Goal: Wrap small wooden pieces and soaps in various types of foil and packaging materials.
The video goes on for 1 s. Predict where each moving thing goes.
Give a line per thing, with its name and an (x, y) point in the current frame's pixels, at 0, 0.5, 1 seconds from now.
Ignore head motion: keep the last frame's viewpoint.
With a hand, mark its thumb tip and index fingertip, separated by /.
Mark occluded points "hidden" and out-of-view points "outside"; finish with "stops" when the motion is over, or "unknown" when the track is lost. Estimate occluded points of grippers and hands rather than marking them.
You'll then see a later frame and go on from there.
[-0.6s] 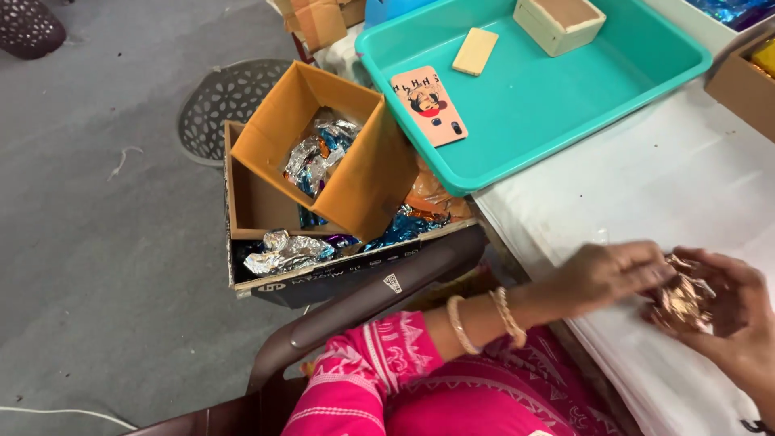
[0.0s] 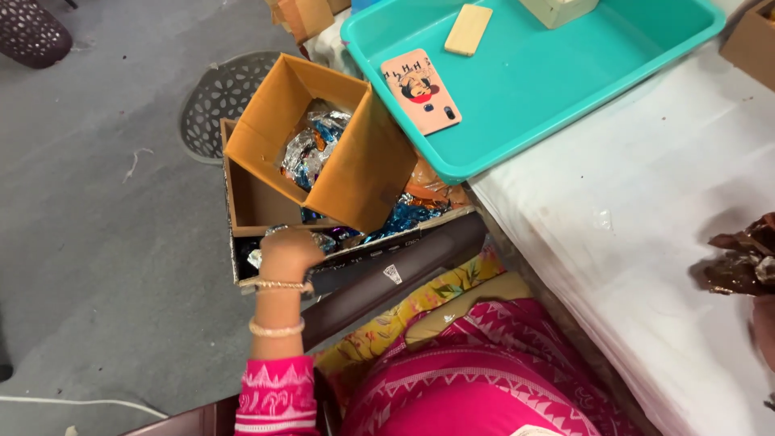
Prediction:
crumpled brown foil wrapper: (756, 282) outside outside
left hand: (317, 247)/(308, 246) (335, 252)/(325, 254) (363, 307)/(351, 297)

